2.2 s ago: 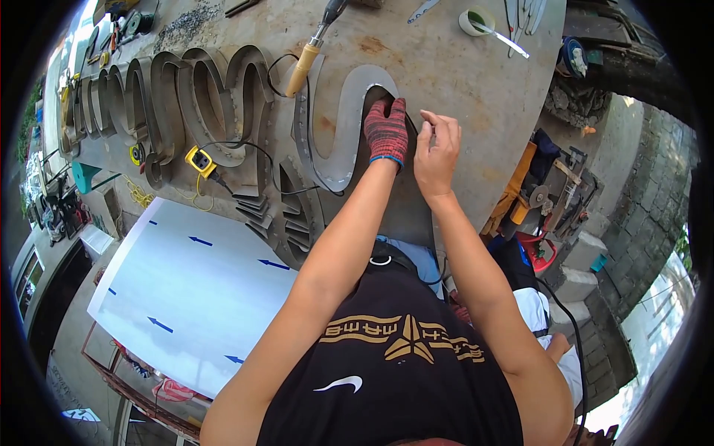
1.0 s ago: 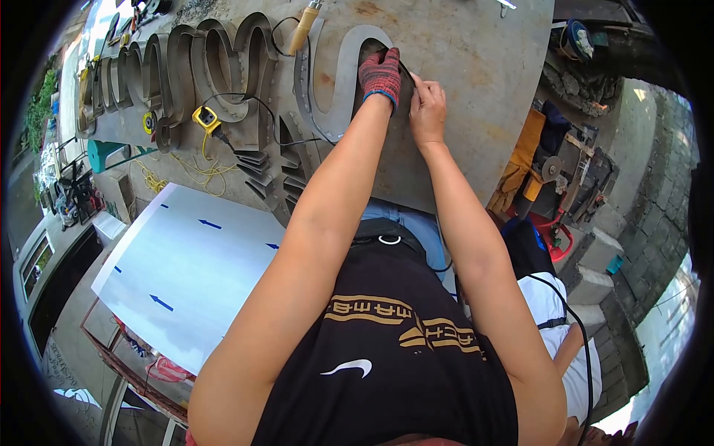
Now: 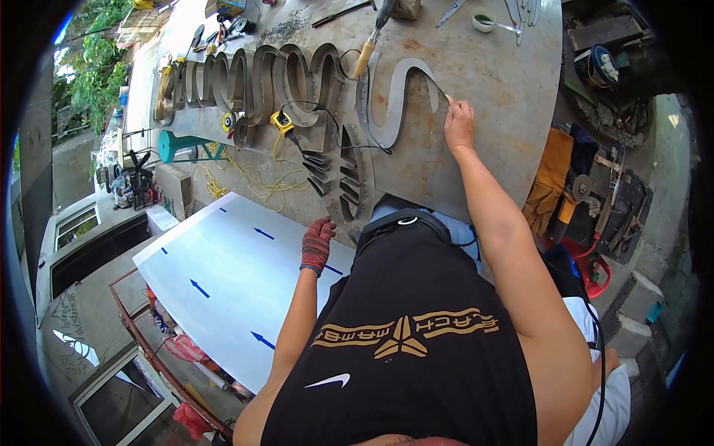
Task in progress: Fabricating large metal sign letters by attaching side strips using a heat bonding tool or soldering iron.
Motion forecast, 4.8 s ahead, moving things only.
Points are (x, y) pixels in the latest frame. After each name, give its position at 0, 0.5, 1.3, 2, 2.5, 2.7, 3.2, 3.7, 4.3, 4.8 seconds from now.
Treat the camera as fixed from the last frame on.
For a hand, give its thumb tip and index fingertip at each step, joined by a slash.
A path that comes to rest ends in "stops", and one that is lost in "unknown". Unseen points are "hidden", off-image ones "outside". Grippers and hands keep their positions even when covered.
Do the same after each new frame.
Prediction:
left hand: (328, 223)/(330, 217) (323, 209)/(328, 205) (387, 98)/(388, 90) (405, 88)/(405, 76) (413, 84)/(411, 74) (416, 79)/(416, 68) (417, 74)/(417, 74) (419, 73)/(416, 74) (417, 74)/(415, 74) (432, 114)/(428, 100)
right hand: (450, 109)/(446, 95) (450, 107)/(447, 95) (456, 118)/(452, 102) (453, 122)/(451, 106) (450, 121)/(448, 104) (449, 117)/(447, 104) (443, 101)/(444, 95) (432, 103)/(435, 98) (432, 105)/(435, 99) (439, 106)/(440, 96)

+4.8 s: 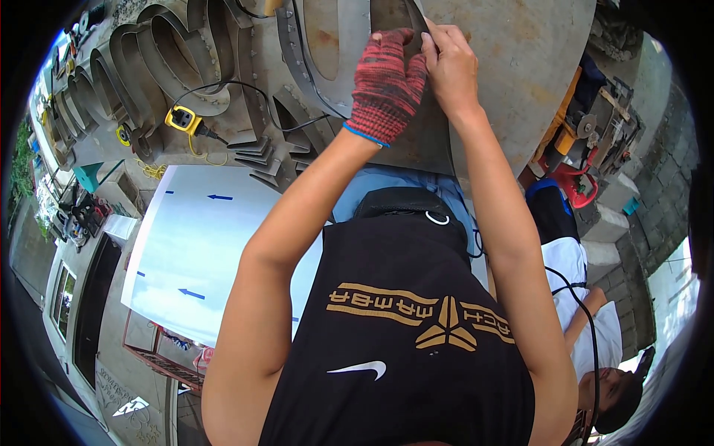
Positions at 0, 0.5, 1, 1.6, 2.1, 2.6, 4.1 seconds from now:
long thin metal side strip: (422, 20) (435, 127) (435, 126) (442, 159) (442, 140) (440, 139) (428, 140)
left hand: (422, 58)/(412, 33) (426, 18)/(407, 11) (421, 20)/(406, 11) (437, 31)/(405, 19) (432, 42)/(400, 20) (425, 40)/(395, 20) (406, 30)/(382, 22)
right hand: (424, 35)/(425, 19) (417, 45)/(417, 34) (414, 53)/(414, 37) (408, 80)/(417, 52) (431, 92)/(431, 62) (480, 86)/(476, 63) (509, 59)/(513, 62)

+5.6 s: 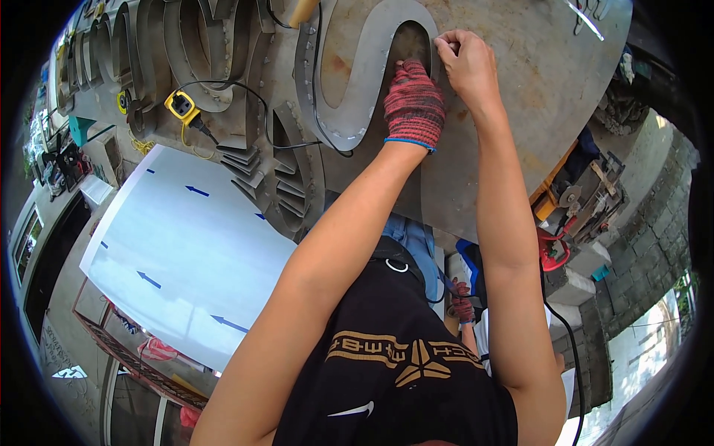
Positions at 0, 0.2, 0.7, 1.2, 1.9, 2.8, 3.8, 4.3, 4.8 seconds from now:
flat metal flux applicator stick: (586, 20) (586, 20) (586, 20) (594, 20) (519, 35) (484, 50) (515, 36) (529, 31) (475, 34)
right hand: (440, 41)/(445, 43) (440, 42)/(445, 42) (570, 33)/(568, 38) (580, 3)/(571, 3) (542, 37)/(532, 32) (490, 47)/(481, 47) (583, 7)/(578, 6) (558, 31)/(543, 26) (487, 29)/(479, 29)

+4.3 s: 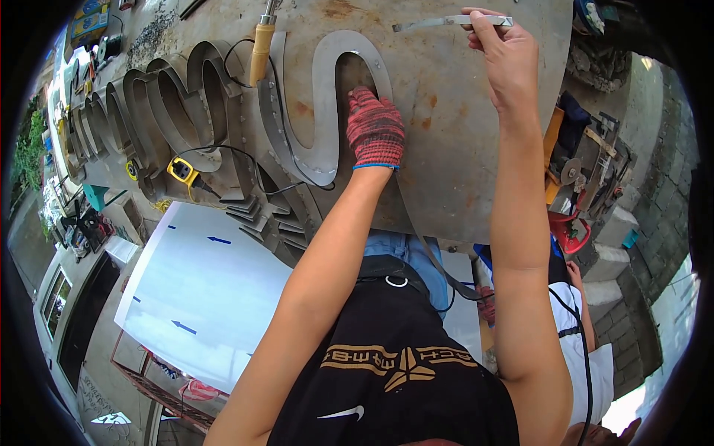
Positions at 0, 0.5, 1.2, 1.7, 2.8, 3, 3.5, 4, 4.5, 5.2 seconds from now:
soldering iron with wooden handle: (269, 13) (269, 13) (269, 13) (269, 13) (277, 8) (288, 5) outside (476, 102) (455, 115) (455, 109)
flat metal flux applicator stick: (452, 20) (406, 43) (419, 50) (411, 45) outside stops
left hand: (383, 99)/(361, 91) (380, 99)/(361, 93) (380, 99)/(360, 92) (382, 99)/(361, 91) (409, 113)/(393, 100) (399, 119)/(384, 107) (393, 110)/(378, 99) (383, 97)/(360, 90) stops
right hand: (484, 7)/(470, 8) (417, 34)/(413, 36) (434, 42)/(428, 42) (426, 35)/(422, 38) (258, 46)/(292, 28) (262, 45)/(284, 45) (240, 39)/(252, 45) (503, 157)/(504, 153) (483, 161)/(487, 149) (489, 148)/(497, 139)

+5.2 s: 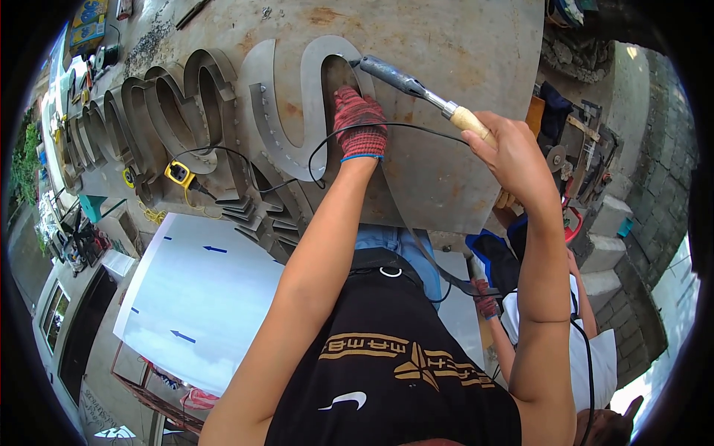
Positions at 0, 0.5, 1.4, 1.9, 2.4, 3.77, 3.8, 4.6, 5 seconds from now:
soldering iron with wooden handle: (433, 99) (438, 88) (432, 101) (436, 96) (441, 92) (434, 82) (435, 82) (440, 98) (480, 97)
right hand: (468, 133)/(476, 126) (476, 116)/(493, 115) (466, 137)/(479, 132) (470, 129)/(483, 129) (474, 121)/(488, 124) (469, 105)/(488, 106) (469, 105)/(487, 106) (471, 125)/(486, 131) (508, 139)/(505, 141)

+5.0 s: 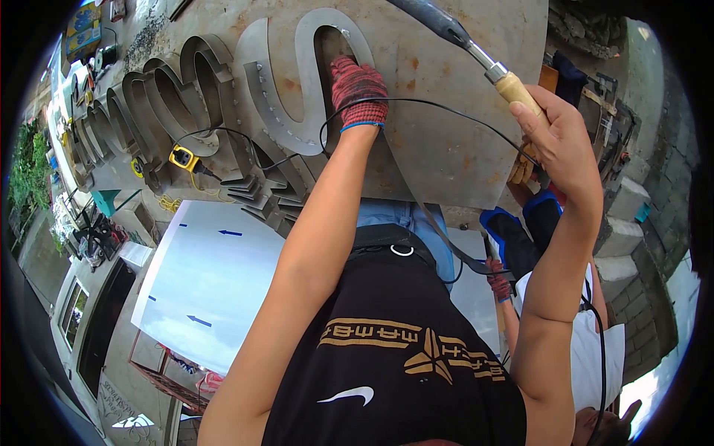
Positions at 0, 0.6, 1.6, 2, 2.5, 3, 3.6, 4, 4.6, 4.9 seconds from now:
long thin metal side strip: (399, 169) (413, 169) (411, 162) (409, 156) (405, 162) (400, 162) (400, 162) (404, 161) (405, 180) (391, 180)
soldering iron with wooden handle: (480, 56) (582, 90) (589, 120) (591, 126) (583, 128) (587, 138) (589, 141) (593, 147) (600, 152) (606, 168)
left hand: (364, 65)/(344, 63) (379, 66)/(355, 56) (374, 62)/(355, 54) (371, 63)/(358, 57) (372, 62)/(351, 56) (370, 61)/(348, 55) (370, 60)/(347, 55) (372, 62)/(351, 55) (404, 135)/(382, 107) outside
right hand: (514, 101)/(513, 105) (581, 150)/(563, 127) (579, 189)/(558, 156) (580, 194)/(561, 161) (574, 198)/(556, 167) (573, 205)/(557, 171) (575, 209)/(559, 173) (577, 212)/(562, 177) (584, 214)/(569, 181) (586, 227)/(573, 190)

